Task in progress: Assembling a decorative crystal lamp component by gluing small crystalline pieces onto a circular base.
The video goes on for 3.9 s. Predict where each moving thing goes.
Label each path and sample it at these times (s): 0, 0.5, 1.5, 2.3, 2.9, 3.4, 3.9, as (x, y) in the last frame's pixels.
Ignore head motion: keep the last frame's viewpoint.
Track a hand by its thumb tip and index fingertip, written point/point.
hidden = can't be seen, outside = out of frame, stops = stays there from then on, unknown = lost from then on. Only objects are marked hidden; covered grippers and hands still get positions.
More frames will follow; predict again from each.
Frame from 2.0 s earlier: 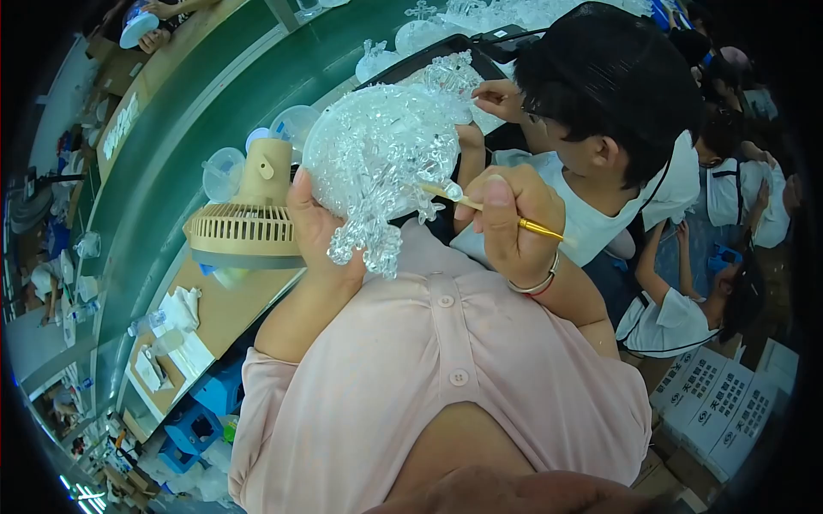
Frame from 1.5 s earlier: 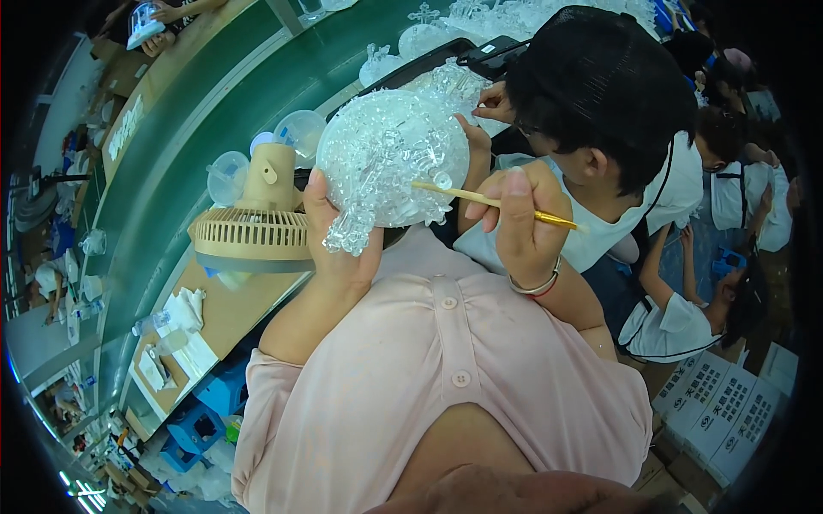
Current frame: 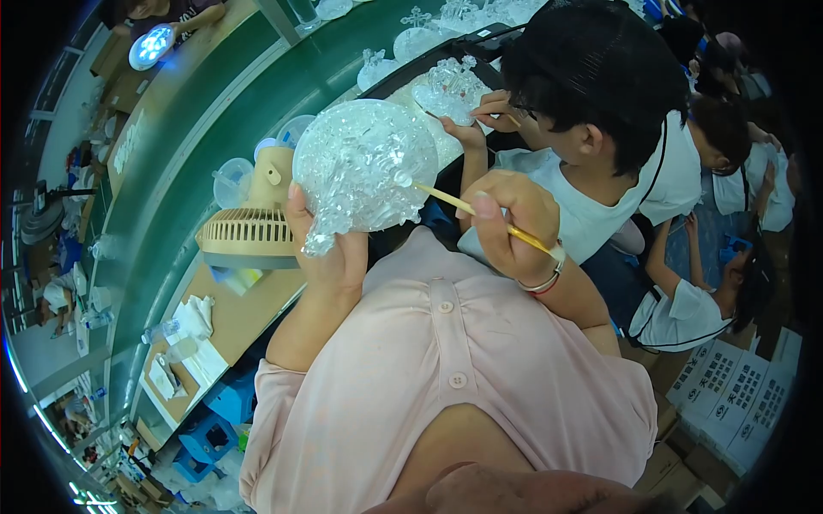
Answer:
clear crystal cross ornament on round base: (364, 167) (365, 169) (385, 178) (390, 193) hidden hidden (376, 188)
thin wooden brush with gold ferrule: (490, 220) (476, 227) (490, 229) (504, 247) (491, 260) stops
left hand: (292, 184)/(324, 149) (294, 186)/(323, 151) (315, 181)/(350, 150) (313, 196)/(344, 160) unknown
right hand: (478, 202)/(478, 206) (471, 211)/(476, 215) (480, 217)/(478, 205) (505, 232)/(498, 231) (490, 247)/(490, 253) (489, 244)/(489, 248) (494, 238)/(493, 241)

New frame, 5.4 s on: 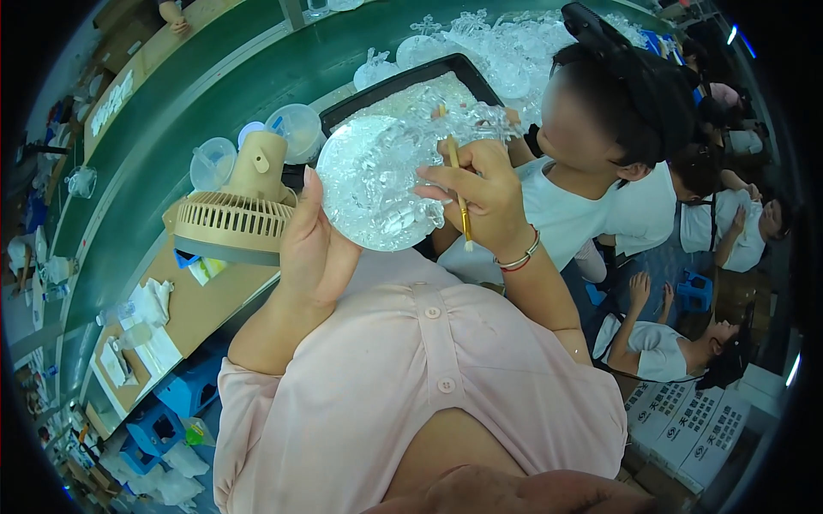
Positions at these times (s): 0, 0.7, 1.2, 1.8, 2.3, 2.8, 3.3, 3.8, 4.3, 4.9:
clear crystal cross ornament on round base: (386, 180) (385, 178) (387, 175) (358, 185) (343, 184) (338, 190) (347, 206) (342, 209) (341, 212) (355, 217)
thin wooden brush with gold ferrule: (459, 189) (452, 196) (449, 179) (447, 149) (443, 159) (418, 178) (442, 195) (444, 197) (439, 203) (430, 162)
left hand: (300, 170)/(356, 144) (305, 170)/(356, 148) (312, 168)/(360, 147) (284, 186)/(321, 155) (261, 198)/(296, 163) (264, 204)/(293, 157) (271, 206)/(308, 173) (251, 215)/(297, 176) (249, 222)/(297, 182) (263, 238)/(306, 190)
right hand: (429, 195)/(427, 173) (432, 188)/(428, 176) (438, 195)/(430, 183) (438, 143)/(433, 142) (421, 160)/(417, 152) (379, 199)/(381, 165) (413, 200)/(398, 188) (406, 214)/(398, 196) (407, 227)/(393, 188) (391, 210)/(406, 158)

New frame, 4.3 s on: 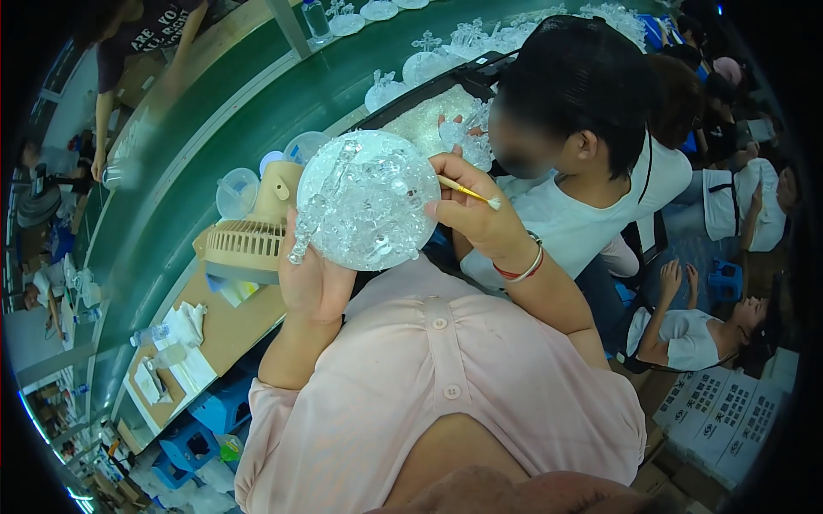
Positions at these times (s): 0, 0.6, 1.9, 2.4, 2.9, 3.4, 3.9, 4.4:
clear crystal cross ornament on round base: (366, 202) (379, 205) (377, 238) (376, 218) (390, 206) (419, 200) (431, 200) (415, 216)
thin wooden brush with gold ferrule: (455, 186) (442, 151) (433, 190) (441, 179) (481, 158) (497, 173) (513, 180) (505, 191)
left hand: (281, 217)/(324, 178) (296, 227)/(333, 184) (266, 273)/(301, 229) (275, 229)/(307, 202) (295, 210)/(337, 190) (342, 192)/(381, 167) (344, 165)/(367, 150) (372, 203)/(370, 165)
right hand: (428, 211)/(412, 177) (412, 198)/(421, 150) (423, 211)/(402, 193) (432, 193)/(412, 182) (463, 168)/(440, 151) (473, 159)/(450, 160) (486, 168)/(464, 154) (477, 172)/(452, 166)

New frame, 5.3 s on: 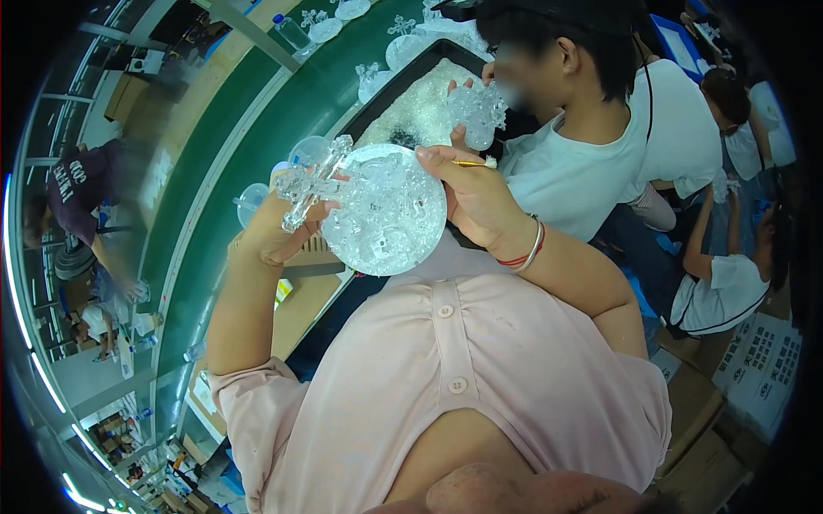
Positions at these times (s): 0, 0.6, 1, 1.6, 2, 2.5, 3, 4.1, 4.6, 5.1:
clear crystal cross ornament on round base: (382, 209) (380, 206) (384, 218) (387, 243) (418, 234) (413, 249) (411, 247) (420, 252) (419, 244) (414, 191)
thin wooden brush with gold ferrule: (460, 163) (455, 162) (459, 162) (449, 171) (462, 154) (450, 174) (435, 174) (472, 177) (466, 171) (482, 133)
left hand: (333, 202)/(337, 174) (341, 202)/(339, 172) (342, 219)/(349, 181) (333, 209)/(341, 196) (365, 223)/(352, 207) (370, 258)/(372, 229) (372, 255)/(377, 231) (384, 249)/(386, 211) (382, 244)/(380, 194) (310, 152)/(325, 137)
right hand: (426, 149)/(412, 155) (423, 149)/(409, 155) (424, 150)/(405, 159) (412, 169)/(392, 179) (417, 161)/(408, 175) (441, 178)/(433, 190) (443, 180)/(430, 191) (431, 195)/(423, 200) (435, 182)/(428, 193) (445, 130)/(427, 132)

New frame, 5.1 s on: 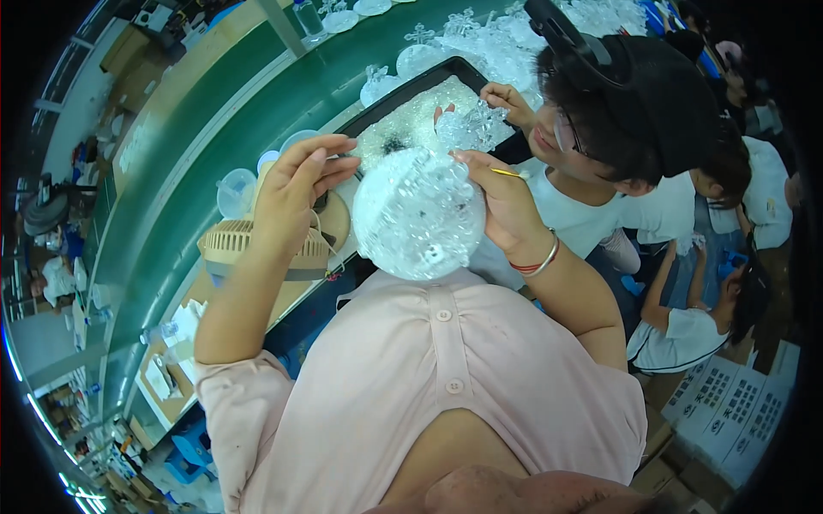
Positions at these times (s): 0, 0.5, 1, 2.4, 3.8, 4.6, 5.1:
clear crystal cross ornament on round base: (419, 213) (395, 195) (394, 186) (364, 231) (377, 214) (381, 217) (387, 227)
thin wooden brush with gold ferrule: (498, 171) (479, 176) (482, 182) (429, 260) (434, 214) (432, 269) (443, 280)
left hand: (325, 154)/(342, 140) (305, 169)/(321, 162) (305, 181)/(323, 154) (285, 213)/(339, 181) (291, 195)/(343, 165) (288, 195)/(348, 164) (286, 199)/(353, 165)
right hand: (464, 160)/(444, 157) (450, 160)/(436, 152) (457, 160)/(441, 145) (411, 255)/(433, 248) (414, 213)/(421, 206) (408, 271)/(429, 257) (416, 272)/(440, 280)

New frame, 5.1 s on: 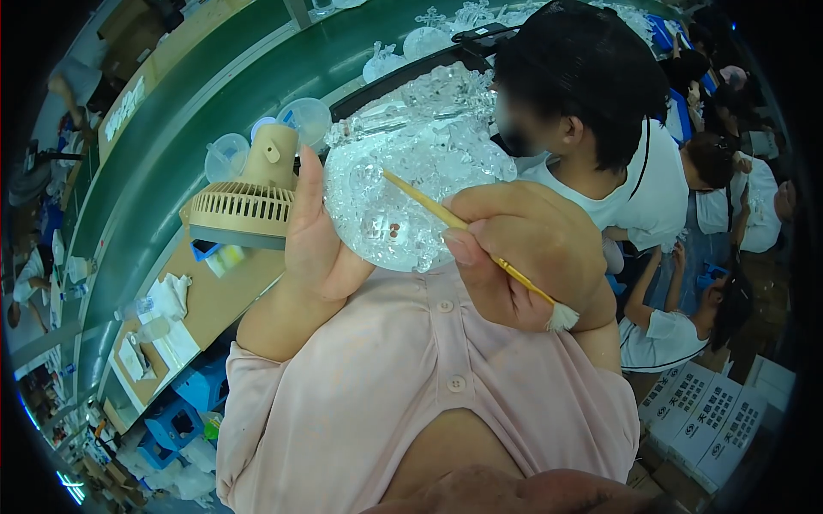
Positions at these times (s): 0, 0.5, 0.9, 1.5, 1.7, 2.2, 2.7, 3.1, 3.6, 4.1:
clear crystal cross ornament on round base: (405, 190) (391, 173) (392, 174) (384, 176) (388, 180) (381, 183) (388, 182) stops
thin wooden brush with gold ferrule: (478, 244) (459, 248) (458, 242) (502, 231) (477, 281) (421, 258) (419, 277) (425, 263) (423, 270) (451, 266)
left hand: (294, 152)/(374, 120) (283, 156)/(362, 117) (287, 155)/(366, 120) (297, 151)/(382, 119) (303, 155)/(388, 119) (298, 169)/(370, 110) (309, 167)/(374, 115) unknown
right hand: (450, 233)/(474, 244) (433, 242)/(457, 252) (435, 231)/(454, 243) (504, 226)/(518, 224) (497, 300)/(523, 286) (418, 265)/(434, 267) (412, 281)/(430, 283) (414, 278)/(433, 279) (415, 278)/(437, 282) (437, 264)/(452, 269)

